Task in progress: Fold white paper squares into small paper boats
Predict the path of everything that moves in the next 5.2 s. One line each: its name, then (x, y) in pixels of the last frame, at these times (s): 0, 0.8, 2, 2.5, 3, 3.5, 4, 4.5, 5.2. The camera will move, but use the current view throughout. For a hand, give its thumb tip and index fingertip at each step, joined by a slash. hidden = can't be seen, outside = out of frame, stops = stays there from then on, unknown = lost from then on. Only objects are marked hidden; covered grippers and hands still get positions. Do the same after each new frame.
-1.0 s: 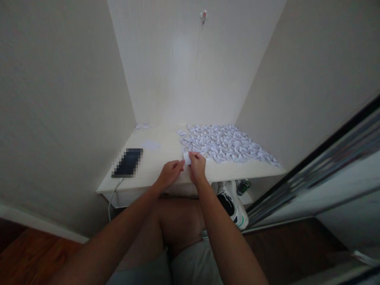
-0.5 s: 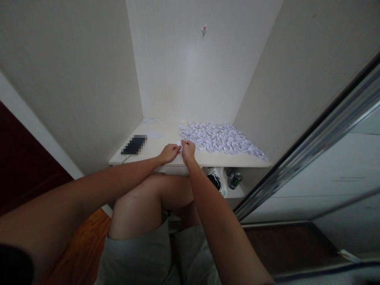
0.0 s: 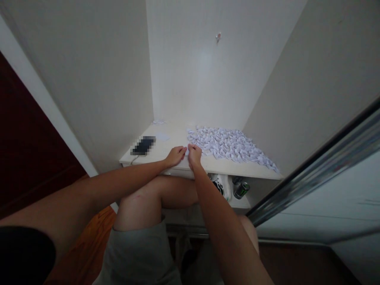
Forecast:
small folded white paper: (187, 152) (184, 151) (178, 153) (173, 153) stops
left hand: (188, 148)/(184, 156) (186, 144)/(183, 145) (176, 151)/(177, 151) (173, 150)/(173, 151) (169, 152)/(175, 153) stops

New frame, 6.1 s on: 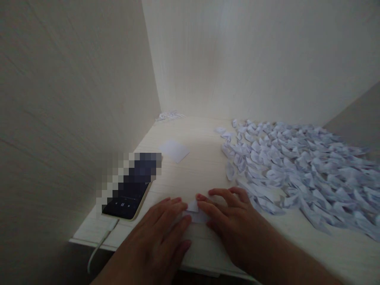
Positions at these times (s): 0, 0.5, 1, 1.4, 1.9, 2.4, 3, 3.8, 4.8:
small folded white paper: (195, 213) (203, 211) (203, 210) (199, 211) (197, 210) (198, 209) (199, 213) (200, 219) (201, 192)
left hand: (182, 239)/(192, 218) (194, 239)/(200, 207) (198, 238)/(200, 208) (190, 224)/(201, 206) (191, 219)/(200, 214) (184, 224)/(201, 212) (190, 226)/(202, 213) (197, 207)/(198, 198) (212, 214)/(198, 189)
right hand: (215, 219)/(196, 203) (207, 203)/(202, 183) (207, 198)/(208, 203) (209, 203)/(201, 205) (207, 213)/(197, 214) (209, 213)/(196, 215) (206, 224)/(191, 206) (211, 253)/(204, 224) (207, 199)/(200, 180)

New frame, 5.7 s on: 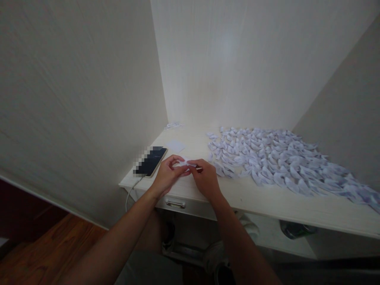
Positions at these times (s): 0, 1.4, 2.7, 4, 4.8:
left hand: (189, 166)/(184, 161) (186, 172)/(190, 166) (187, 166)/(187, 166) (182, 165)/(182, 163) (180, 171)/(183, 167)

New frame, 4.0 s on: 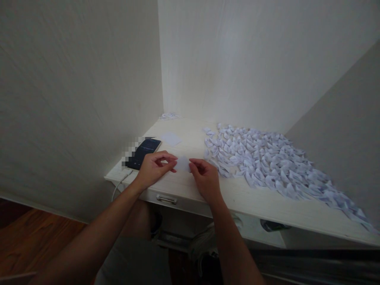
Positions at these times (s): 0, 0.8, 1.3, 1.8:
right hand: (190, 164)/(187, 161) (193, 168)/(188, 164) (188, 166)/(187, 166) (191, 164)/(194, 166)

